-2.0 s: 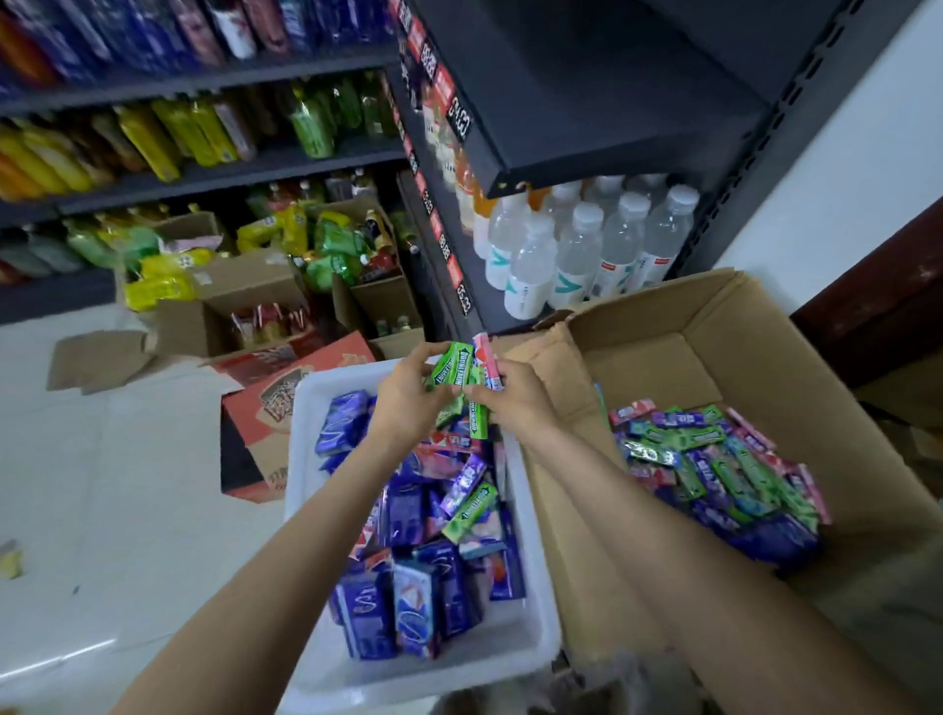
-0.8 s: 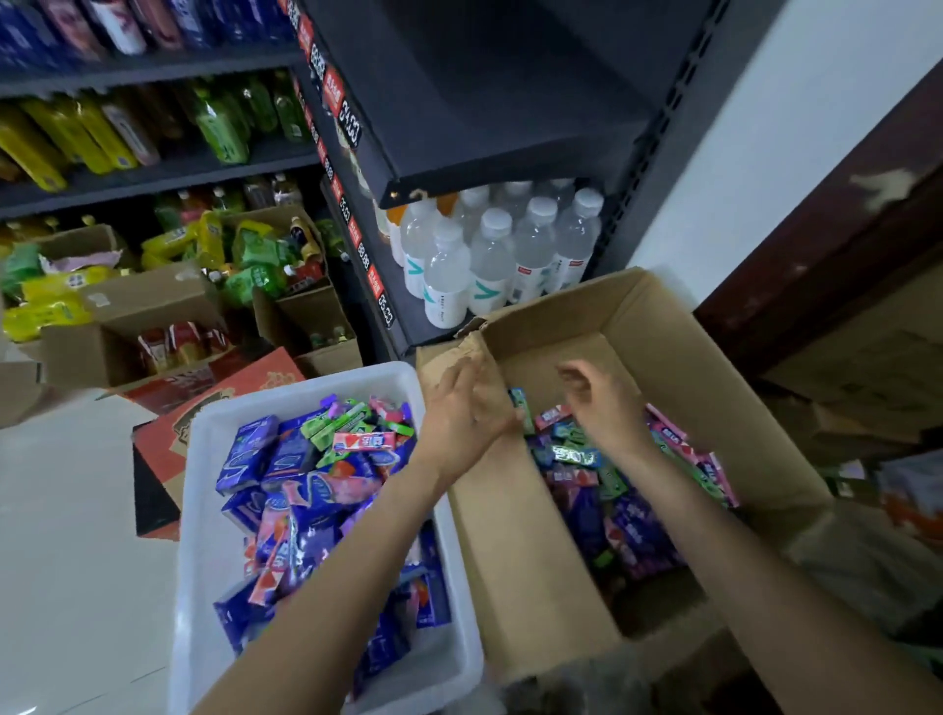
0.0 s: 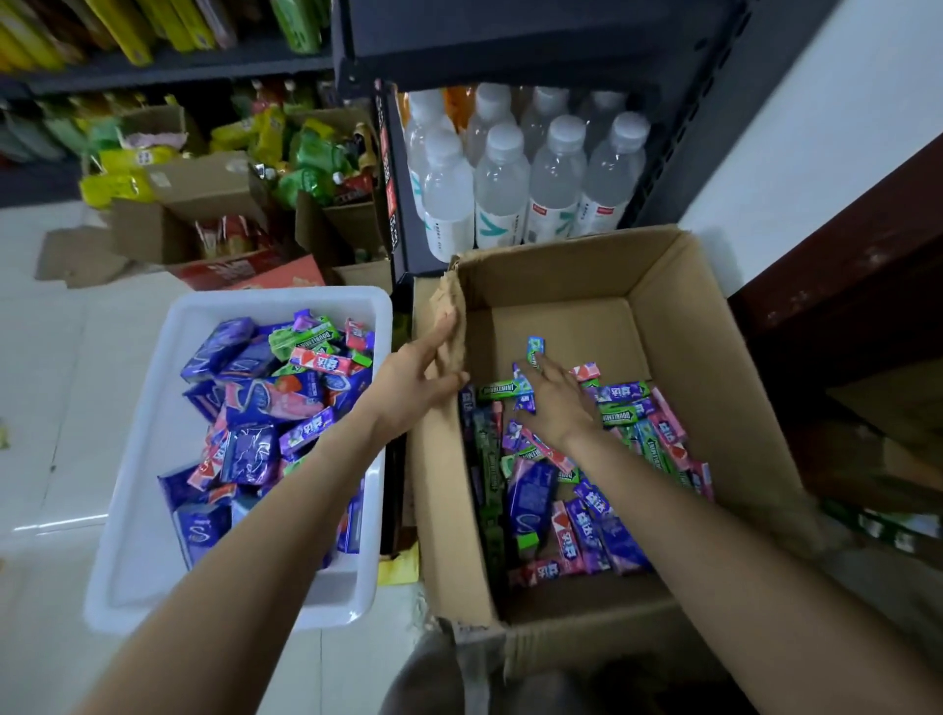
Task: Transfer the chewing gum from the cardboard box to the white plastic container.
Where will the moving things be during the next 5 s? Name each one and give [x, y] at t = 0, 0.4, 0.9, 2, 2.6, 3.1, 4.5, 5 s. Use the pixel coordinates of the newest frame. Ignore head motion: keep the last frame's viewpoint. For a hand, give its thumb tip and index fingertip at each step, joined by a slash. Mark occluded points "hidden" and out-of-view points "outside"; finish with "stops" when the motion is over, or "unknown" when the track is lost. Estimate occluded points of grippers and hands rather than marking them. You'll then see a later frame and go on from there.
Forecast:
bunch of green and purple gum packs: [533, 355] [527, 361] [558, 361] [562, 360] [351, 394] [317, 445] stops
left hand: [467, 376]/[452, 310] [462, 377]/[449, 305] [469, 372]/[451, 300] [535, 357]/[529, 330] [324, 366]/[331, 339] [294, 430]/[316, 413] [458, 388]/[469, 346] [455, 386]/[469, 345]
right hand: [511, 406]/[519, 353] [487, 427]/[486, 373] [512, 389]/[542, 359] [541, 377]/[561, 346] [336, 373]/[367, 379] [323, 445]/[349, 407] [495, 417]/[527, 377] [514, 418]/[534, 393]

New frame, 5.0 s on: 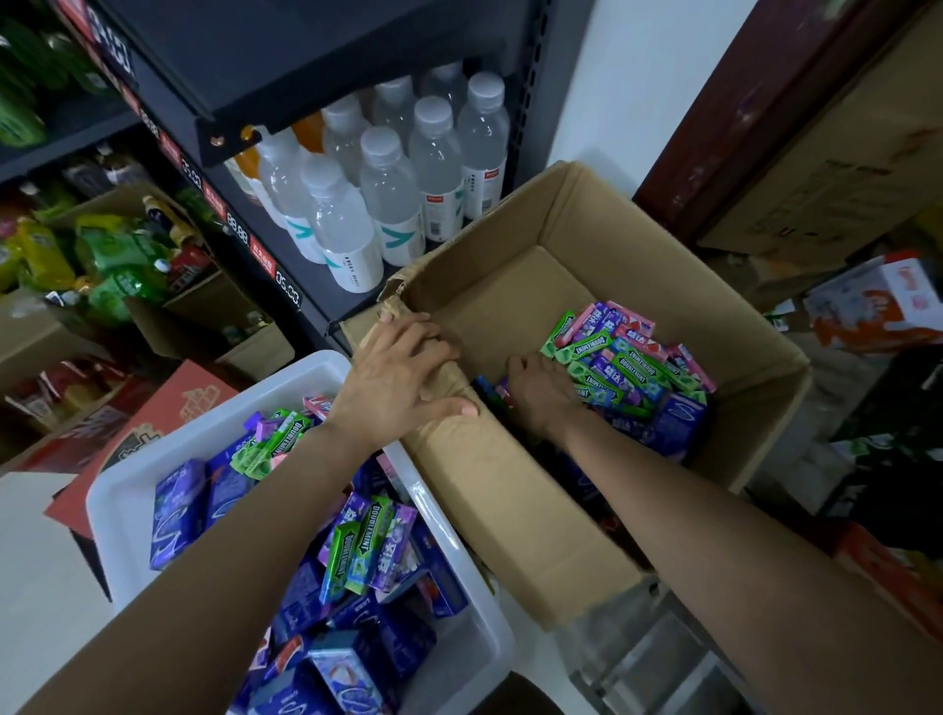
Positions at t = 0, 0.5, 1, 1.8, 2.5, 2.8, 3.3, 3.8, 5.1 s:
bunch of blue-green and purple gum packs: [494, 392] [523, 367] [545, 316] [371, 625] hidden hidden hidden hidden hidden
bunch of pink, green and blue gum packs: hidden hidden hidden hidden [615, 364] [603, 342] [591, 343] [579, 345] [622, 317]
left hand: [476, 398]/[450, 356] [478, 398]/[452, 355] [469, 352]/[463, 312] [312, 620]/[327, 581] [593, 353]/[581, 331] [581, 357]/[558, 330] [588, 362]/[551, 331] [560, 364]/[539, 329] [593, 326]/[585, 328]
right hand: [516, 397]/[518, 366] [506, 383]/[516, 369] [508, 335]/[538, 347] [395, 617]/[405, 591] [648, 372]/[645, 336] [621, 368]/[621, 314] [611, 379]/[607, 326] [588, 377]/[597, 323] [622, 299]/[623, 309]

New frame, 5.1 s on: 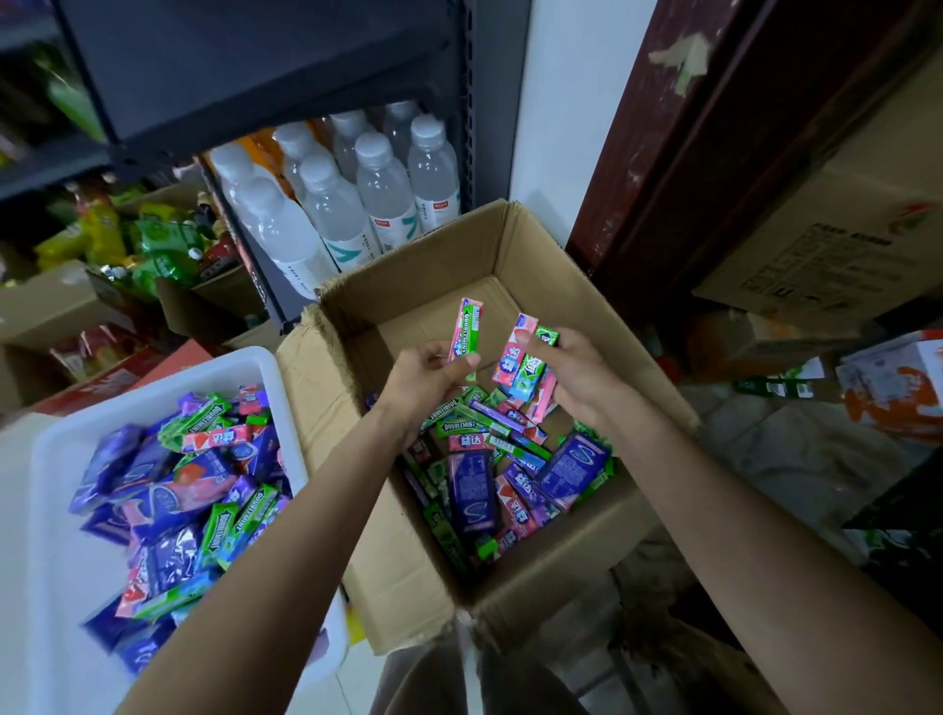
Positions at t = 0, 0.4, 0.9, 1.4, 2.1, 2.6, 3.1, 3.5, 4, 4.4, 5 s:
bunch of pink, green and blue gum packs: [504, 354] [365, 394] [161, 499] [173, 545] hidden hidden hidden hidden hidden hidden hidden
bunch of purple, pink and green gum packs: hidden hidden hidden hidden [526, 373] [538, 364] [524, 365] [521, 368] [510, 357] [505, 360] [338, 438]
left hand: [478, 359]/[474, 360] [343, 398]/[341, 395] [130, 493]/[112, 483] [148, 495]/[165, 463] [499, 373]/[503, 362] [523, 380]/[514, 344] [501, 378]/[495, 364] [510, 380]/[498, 375] [493, 361]/[501, 360] [497, 361]/[499, 356] [344, 421]/[354, 401]
right hand: [512, 337]/[514, 347] [368, 370]/[370, 369] [196, 478]/[207, 458] [229, 494]/[244, 463] [549, 392]/[553, 373] [549, 382]/[563, 351] [533, 385]/[545, 376] [537, 367]/[537, 369] [509, 378]/[511, 367] [509, 370]/[508, 364] [370, 418]/[364, 398]

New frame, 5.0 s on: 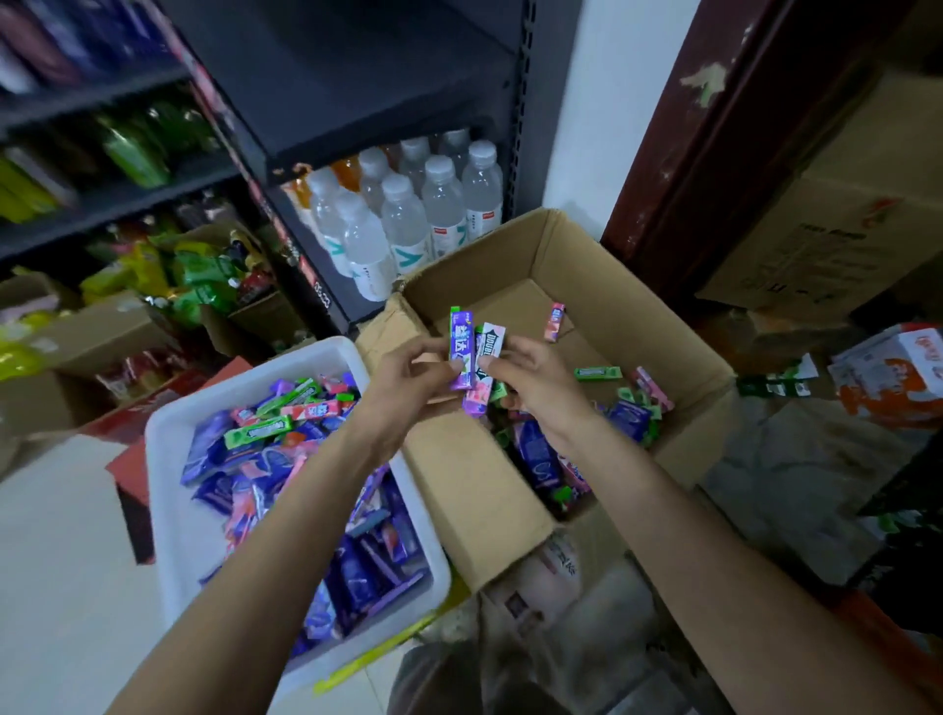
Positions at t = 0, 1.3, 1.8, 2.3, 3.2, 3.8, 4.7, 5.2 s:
bunch of purple, pink and green gum packs: [476, 358] [284, 651] hidden hidden hidden hidden hidden hidden
bunch of mostly green gum packs: hidden hidden [540, 383] [538, 375] [546, 354] [557, 323] [320, 522] [328, 574]
left hand: [459, 364]/[461, 351] [397, 437]/[408, 431] [539, 374]/[507, 354] [543, 386]/[513, 371] [541, 354]/[540, 356] [555, 333]/[557, 330] [308, 539]/[302, 506] [331, 502]/[339, 479]
right hand: [478, 362]/[471, 346] [480, 458]/[468, 441] [565, 382]/[568, 356] [546, 383]/[551, 377] [542, 365]/[543, 362] [553, 336]/[551, 327] [341, 535]/[356, 505] [415, 503]/[408, 485]

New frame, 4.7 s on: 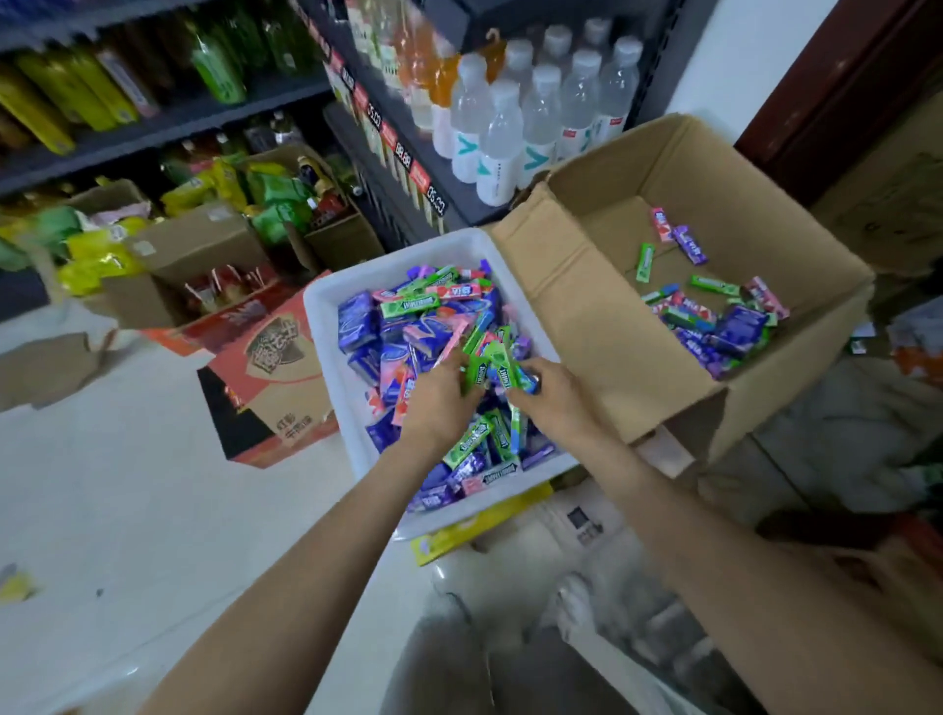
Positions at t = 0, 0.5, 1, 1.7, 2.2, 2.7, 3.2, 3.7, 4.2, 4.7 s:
bunch of mostly green gum packs: [495, 372] [499, 418] [499, 418] [499, 418] [499, 418] [499, 418] hidden hidden hidden hidden
bunch of green, pink and blue gum packs: hidden hidden hidden [666, 290] [679, 267] [688, 204] [508, 352] [510, 403] hidden hidden
left hand: [481, 387]/[469, 363] [518, 347]/[520, 331] [690, 247]/[679, 243] [675, 305]/[652, 288] [679, 267]/[672, 256] [679, 213]/[681, 183] [495, 345]/[495, 340] [491, 404]/[487, 380] [663, 243]/[671, 234] [665, 249]/[637, 233]
right hand: [507, 388]/[512, 369] [587, 357]/[578, 343] [724, 253]/[702, 246] [679, 316]/[662, 283] [694, 280]/[681, 257] [689, 219]/[683, 190] [505, 370]/[509, 339] [526, 395]/[529, 379] [699, 253]/[689, 243] [682, 245]/[685, 214]

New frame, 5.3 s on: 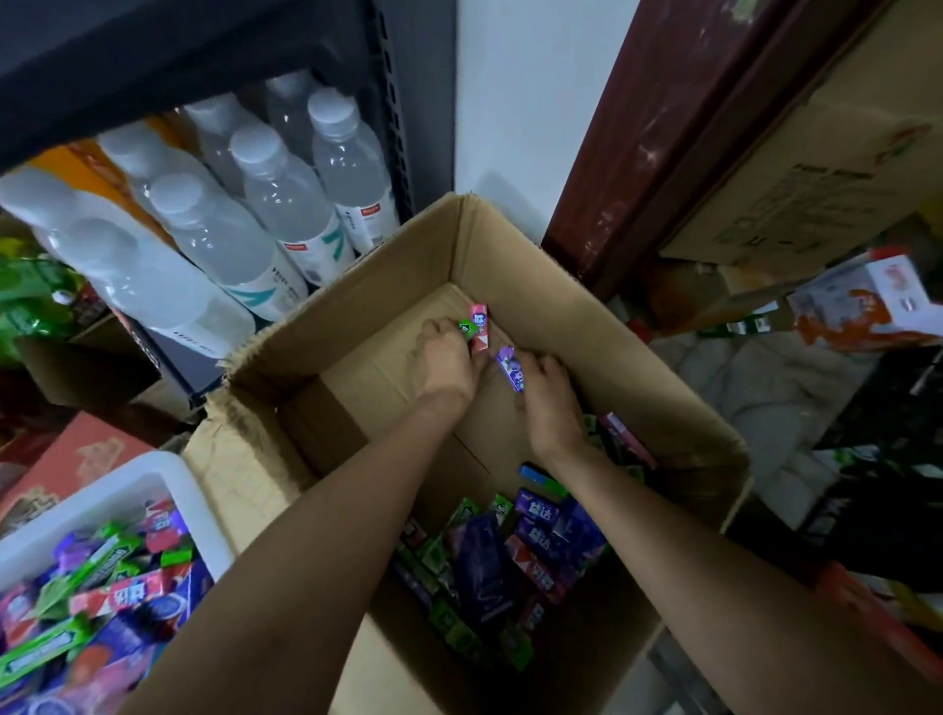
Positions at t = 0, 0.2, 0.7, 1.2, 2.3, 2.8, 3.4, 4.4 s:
bunch of three gum packs, green, pink and purple: [486, 342] [492, 352] [463, 431] outside hidden hidden hidden hidden
bunch of dark blue and mixed gum packs: hidden hidden hidden [590, 521] [590, 521] [590, 521] [590, 521] [568, 502]
left hand: [481, 340]/[452, 332] [460, 351]/[449, 336] [460, 447]/[443, 484] outside [474, 622]/[489, 581] [551, 470]/[560, 407] [488, 449]/[493, 387] [575, 526]/[547, 460]
right hand: [526, 383]/[520, 350] [520, 393]/[520, 365] [471, 462]/[462, 438] outside [580, 640]/[577, 580] [592, 450]/[609, 402] [564, 465]/[571, 417] [589, 471]/[584, 445]

